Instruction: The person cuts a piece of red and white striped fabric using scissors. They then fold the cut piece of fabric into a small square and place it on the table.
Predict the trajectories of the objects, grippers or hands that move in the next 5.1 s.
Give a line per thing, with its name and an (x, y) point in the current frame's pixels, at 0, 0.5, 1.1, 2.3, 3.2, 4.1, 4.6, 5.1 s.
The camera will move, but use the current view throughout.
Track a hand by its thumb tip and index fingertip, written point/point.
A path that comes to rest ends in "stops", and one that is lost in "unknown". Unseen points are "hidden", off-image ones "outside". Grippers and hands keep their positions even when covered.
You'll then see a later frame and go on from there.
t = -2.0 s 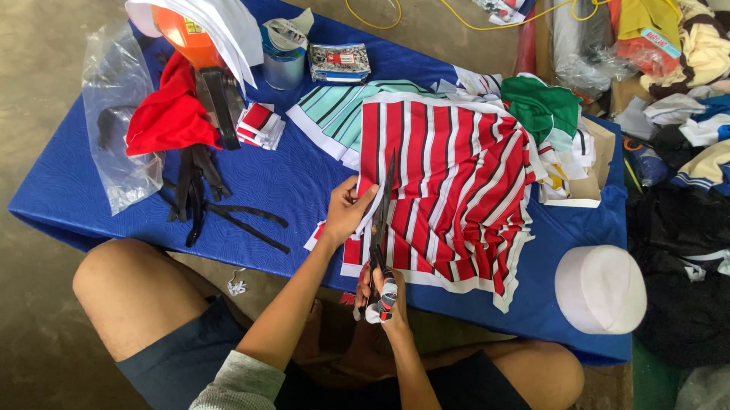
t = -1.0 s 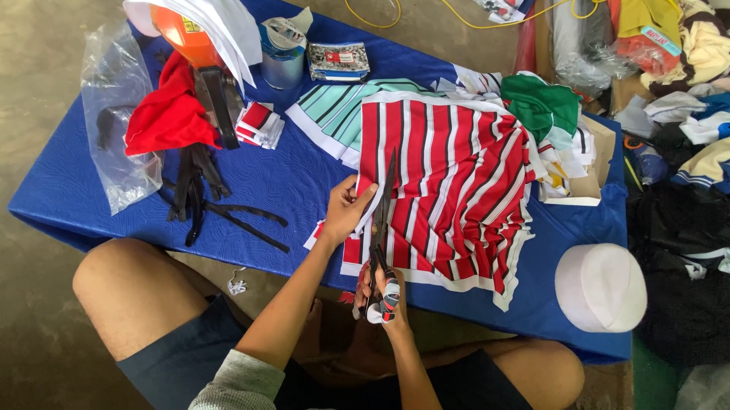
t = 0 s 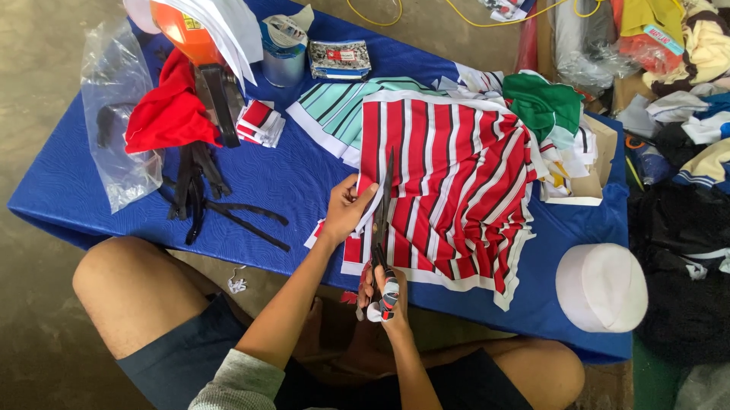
left hand: (378, 185)/(376, 186) (376, 171)/(373, 183) (376, 174)/(377, 179) (383, 176)/(377, 177) (382, 177)/(377, 180) (380, 181)/(376, 186) (372, 166)/(373, 180) (382, 159)/(378, 162)
right hand: (365, 276)/(364, 283) (370, 269)/(365, 284) (372, 269)/(363, 282) (362, 301)/(361, 280) (368, 272)/(365, 281) (356, 294)/(365, 283) (355, 286)/(364, 282) (382, 268)/(367, 281)

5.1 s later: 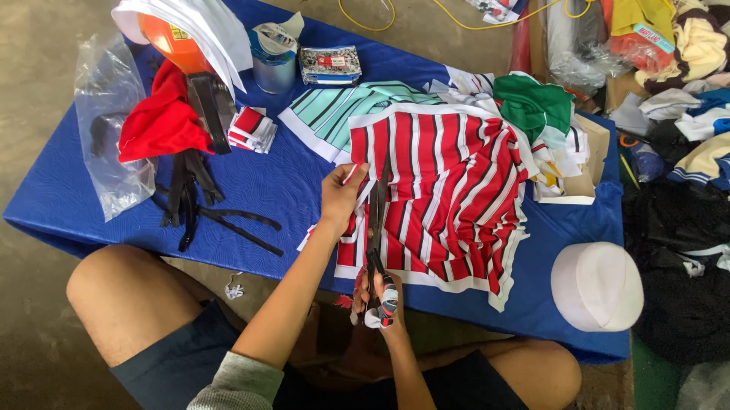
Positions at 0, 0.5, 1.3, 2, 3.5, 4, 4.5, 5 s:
left hand: (371, 164)/(368, 168) (376, 178)/(369, 174) (375, 181)/(371, 180) (377, 188)/(371, 186) (370, 173)/(364, 176) (369, 169)/(365, 174) (368, 171)/(364, 176) (366, 172)/(361, 179)
right hand: (377, 273)/(362, 286) (375, 274)/(360, 285) (372, 296)/(375, 290) (356, 301)/(357, 286) (369, 304)/(369, 282) (365, 306)/(366, 273) (355, 304)/(358, 292) (355, 301)/(357, 294)

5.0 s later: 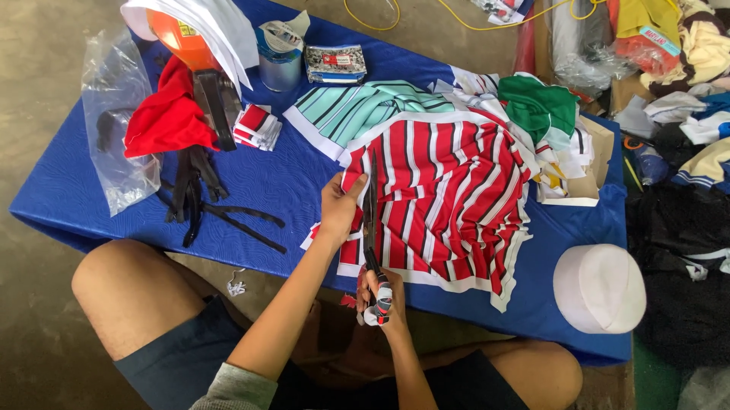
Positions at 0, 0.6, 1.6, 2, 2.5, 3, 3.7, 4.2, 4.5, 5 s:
large black scissors with cloth-wrapped handles: (370, 248) (370, 250) (437, 222) (469, 225) (450, 224) (459, 226) (375, 276) (366, 269) (364, 263) (365, 259)
left hand: (371, 170)/(366, 177) (364, 170)/(361, 173) (393, 271)/(392, 262) (334, 243)/(329, 227) (361, 174)/(357, 171) (356, 174)/(330, 162) (344, 178)/(340, 189) (344, 182)/(339, 185) (343, 187)/(338, 189) (344, 188)/(339, 190)
right hand: (357, 299)/(360, 292) (370, 271)/(363, 286) (461, 290)/(437, 293) (450, 289)/(431, 292) (456, 273)/(440, 277) (442, 279)/(429, 284) (379, 292)/(383, 322) (360, 285)/(367, 315) (358, 281)/(366, 309) (357, 280)/(366, 306)

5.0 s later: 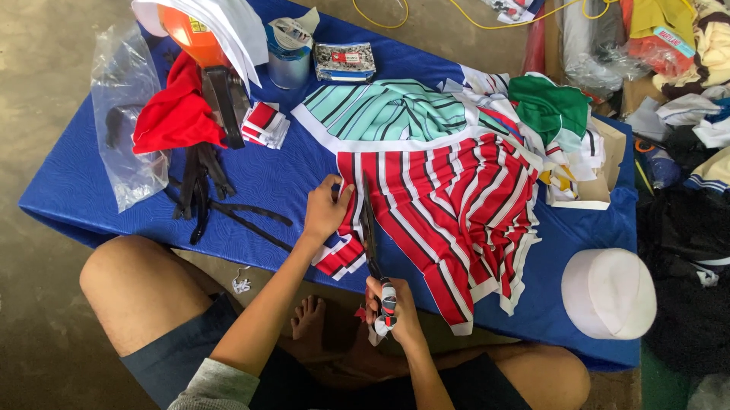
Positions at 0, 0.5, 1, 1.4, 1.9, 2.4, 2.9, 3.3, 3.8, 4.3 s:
right hand: (363, 279)/(373, 306) (363, 279)/(372, 307) (362, 280)/(372, 304) (362, 280)/(374, 307) (364, 271)/(371, 298) (364, 276)/(367, 294) (363, 271)/(372, 299) (363, 269)/(372, 295) (366, 270)/(370, 291) (362, 284)/(370, 289)

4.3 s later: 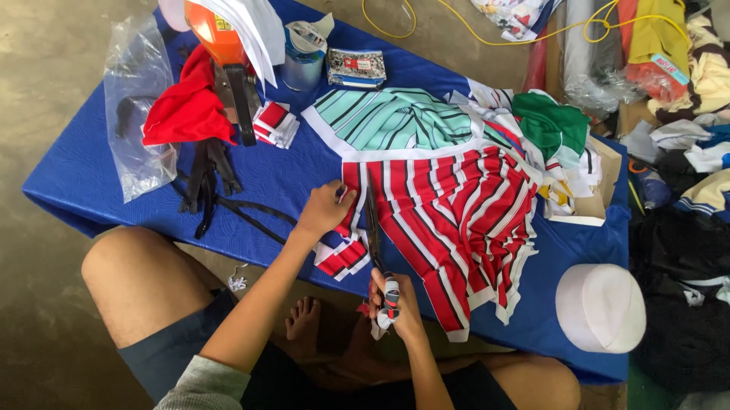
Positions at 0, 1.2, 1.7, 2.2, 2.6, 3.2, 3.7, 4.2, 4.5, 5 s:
left hand: (355, 194)/(348, 197) (354, 181)/(348, 178) (354, 186)/(345, 167) (355, 187)/(340, 166) (356, 189)/(341, 168) (356, 188)/(353, 173) stops
right hand: (364, 286)/(371, 292) (378, 277)/(371, 288) (376, 284)/(365, 284) (363, 265)/(364, 290) stops

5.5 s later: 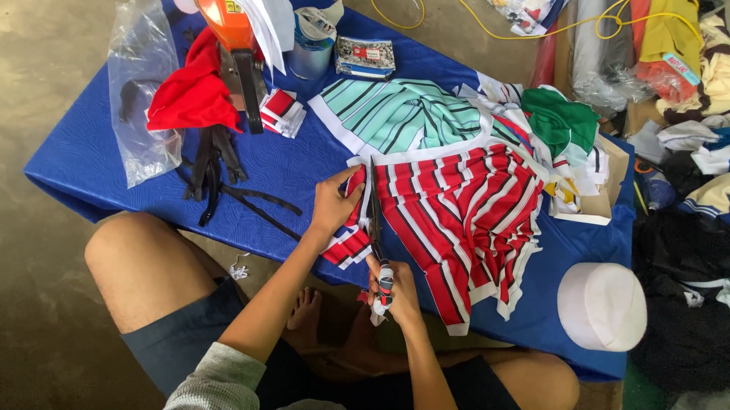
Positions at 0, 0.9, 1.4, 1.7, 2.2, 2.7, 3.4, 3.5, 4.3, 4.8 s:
left hand: (362, 187)/(363, 165) (361, 187)/(362, 167) (361, 188)/(362, 167) (361, 188)/(362, 168) (362, 188)/(363, 167) (362, 189)/(365, 170) (361, 194)/(362, 172) (358, 193)/(359, 172) (359, 198)/(363, 179) (358, 198)/(362, 181)
right hand: (367, 258)/(368, 280) (366, 262)/(370, 282) (363, 258)/(367, 281) (370, 258)/(370, 280) (372, 262)/(371, 278) (382, 262)/(374, 278) (379, 265)/(374, 274) (376, 266)/(371, 274) (365, 262)/(367, 277) (363, 273)/(369, 277)

